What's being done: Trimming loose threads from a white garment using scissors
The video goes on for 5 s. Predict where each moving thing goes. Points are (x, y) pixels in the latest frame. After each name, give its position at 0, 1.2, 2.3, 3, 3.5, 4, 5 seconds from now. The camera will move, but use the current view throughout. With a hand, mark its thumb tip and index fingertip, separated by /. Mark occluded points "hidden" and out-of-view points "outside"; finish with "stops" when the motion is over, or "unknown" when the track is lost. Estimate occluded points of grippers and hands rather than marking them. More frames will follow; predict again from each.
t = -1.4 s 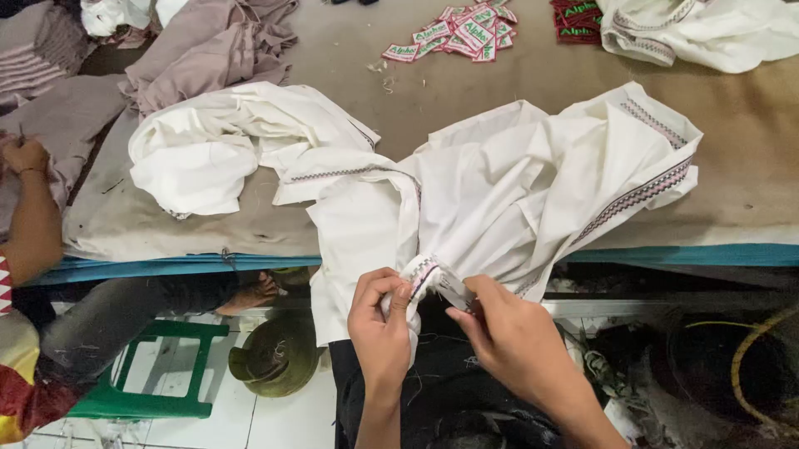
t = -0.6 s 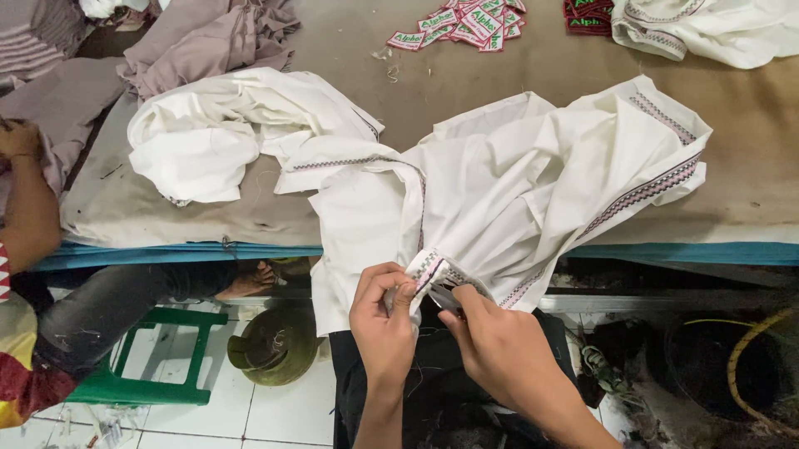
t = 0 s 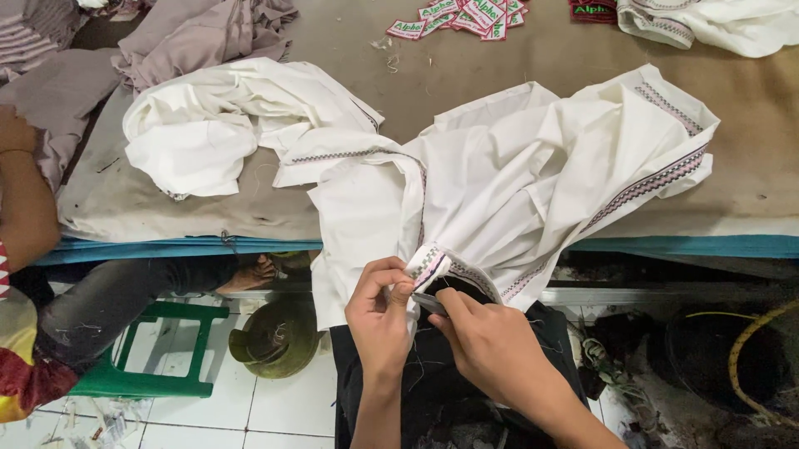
white garment with patterned trim: (496, 195) (467, 199) (454, 193) (456, 187) (459, 184) (474, 182) (471, 181)
small metal thread snips: (431, 303) (480, 243) (496, 228) (500, 211) (508, 205) (519, 201) (546, 213)
left hand: (409, 277)/(412, 282) (286, 271)/(285, 236) (306, 248)/(285, 250) (267, 280)/(301, 260) (354, 287)/(324, 255) (335, 281)/(351, 270) (311, 267)/(320, 273)
right hand: (434, 318)/(447, 313) (447, 271)/(442, 254) (473, 245)/(461, 236) (476, 223)/(475, 228) (482, 216)/(494, 234) (491, 211)/(496, 223) (518, 217)/(519, 216)

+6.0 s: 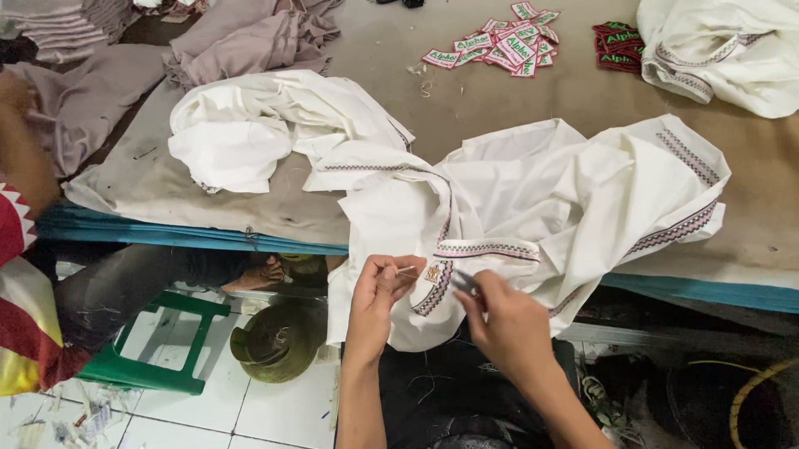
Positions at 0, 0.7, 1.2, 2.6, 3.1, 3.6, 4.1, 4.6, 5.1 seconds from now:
white garment with patterned trim: (512, 210) (509, 209) (514, 209) (514, 210) (512, 215) (507, 227) (510, 214) (503, 211) (505, 210)
small metal thread snips: (466, 283) (444, 294) (430, 287) (460, 286) (519, 282) (582, 313) (595, 293) (613, 267) (625, 219)
left hand: (390, 265)/(404, 272) (399, 271)/(406, 281) (407, 275)/(415, 287) (419, 270)/(415, 270) (345, 265)/(341, 262) (415, 294)/(441, 267) (424, 271)/(417, 277) (425, 235)/(411, 253) (462, 249)/(463, 264)
right hand: (457, 297)/(476, 290) (437, 301)/(451, 302) (430, 292)/(439, 293) (452, 292)/(463, 278) (494, 278)/(508, 258) (586, 328)/(576, 305) (531, 345)/(532, 318) (593, 248)/(595, 275) (602, 206)/(623, 197)

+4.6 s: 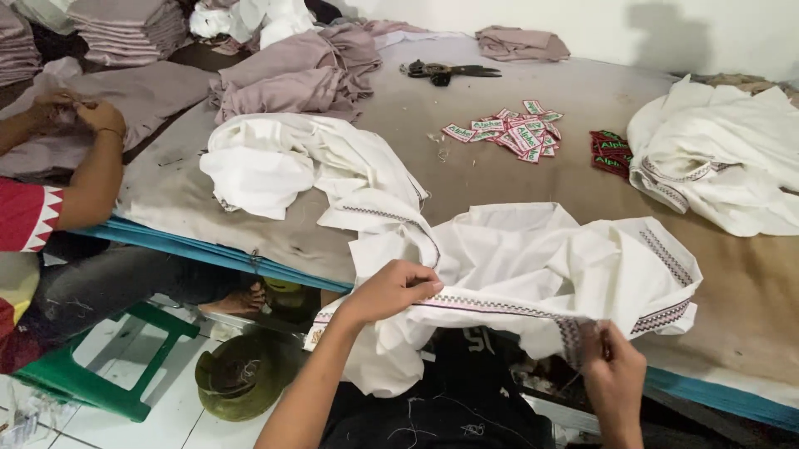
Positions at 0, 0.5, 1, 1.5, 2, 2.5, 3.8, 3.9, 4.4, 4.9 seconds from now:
small metal thread snips: (604, 345) (618, 303) (515, 353) (497, 353) (524, 353) (518, 384) (493, 379) (491, 380) (506, 385) (506, 380)
left hand: (440, 286)/(424, 301) (477, 304)/(474, 319) (470, 331)/(484, 320) (465, 337)/(482, 334) (467, 349)/(457, 375) (453, 372)/(463, 381) (464, 378)/(448, 372) (465, 378)/(445, 371) (431, 361)/(424, 372) (455, 369)/(455, 365)
right hand: (588, 325)/(587, 351) (600, 287)/(618, 283) (514, 367)/(521, 352) (494, 363)/(500, 356) (517, 362)/(526, 350) (483, 382)/(486, 379) (472, 373)/(480, 377) (472, 374)/(478, 376) (474, 380)/(480, 380) (484, 372)/(492, 375)

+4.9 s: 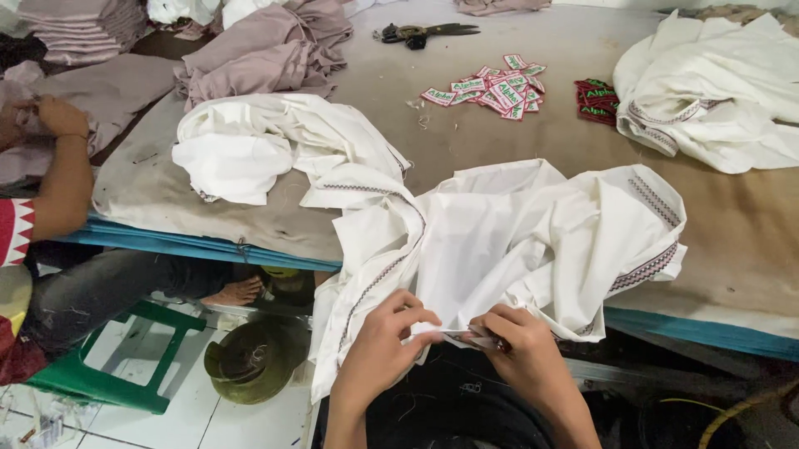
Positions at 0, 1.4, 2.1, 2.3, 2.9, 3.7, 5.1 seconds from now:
small metal thread snips: (492, 338) (476, 330) (466, 331) (463, 331) (467, 321) (443, 337) (521, 333)
left hand: (441, 333)/(440, 329) (442, 308)/(440, 322) (444, 308)/(444, 319) (447, 311)/(447, 317) (438, 306)/(437, 313) (435, 308)/(435, 317) (442, 321)/(447, 327)
right hand: (471, 333)/(478, 335) (466, 349)/(489, 348) (459, 345)/(481, 345) (457, 344)/(474, 340) (460, 334)/(479, 339) (442, 345)/(456, 354) (492, 324)/(492, 335)

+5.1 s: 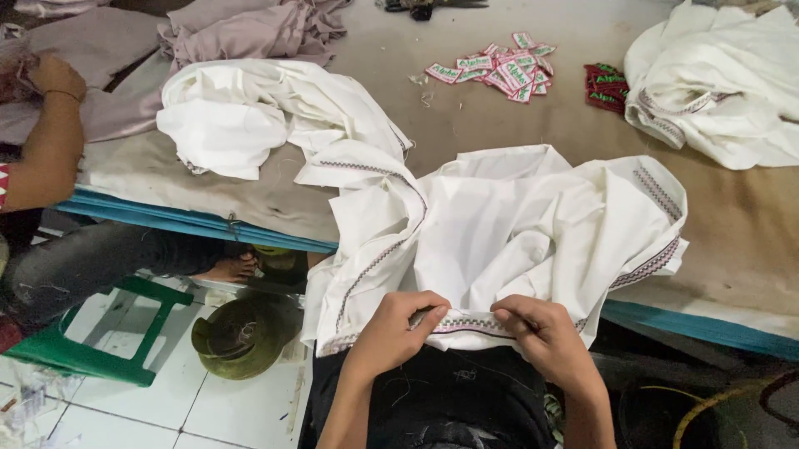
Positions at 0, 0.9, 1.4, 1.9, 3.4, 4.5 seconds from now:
white garment with patterned trim: (493, 239) (513, 243) (516, 240) stops
left hand: (447, 309)/(451, 315) (451, 312)/(452, 318) (469, 317)/(469, 315) (461, 316)/(454, 324) (457, 308)/(450, 325) (448, 308)/(442, 326)
right hand: (498, 314)/(496, 324) (498, 320)/(495, 329) (499, 314)/(500, 333) (501, 312)/(507, 335) (493, 310)/(512, 333) (496, 318)/(497, 333)

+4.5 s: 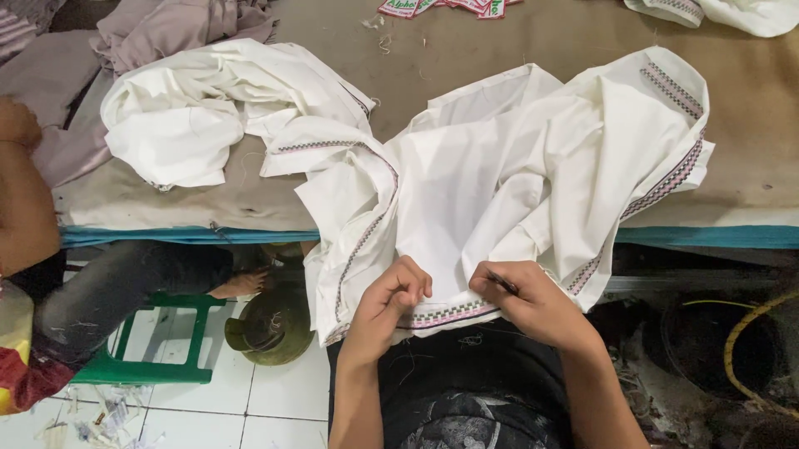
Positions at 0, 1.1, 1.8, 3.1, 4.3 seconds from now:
small metal thread snips: (503, 283) (504, 288) (507, 322) hidden (480, 318)
left hand: (410, 290)/(414, 306) (417, 289)/(422, 297) (433, 300)/(435, 305) (439, 300)/(441, 304) (411, 286)/(417, 286)
right hand: (476, 285)/(479, 300) (472, 287)/(496, 306) (466, 346)/(472, 322) (454, 322)/(486, 332) (470, 320)/(439, 310)

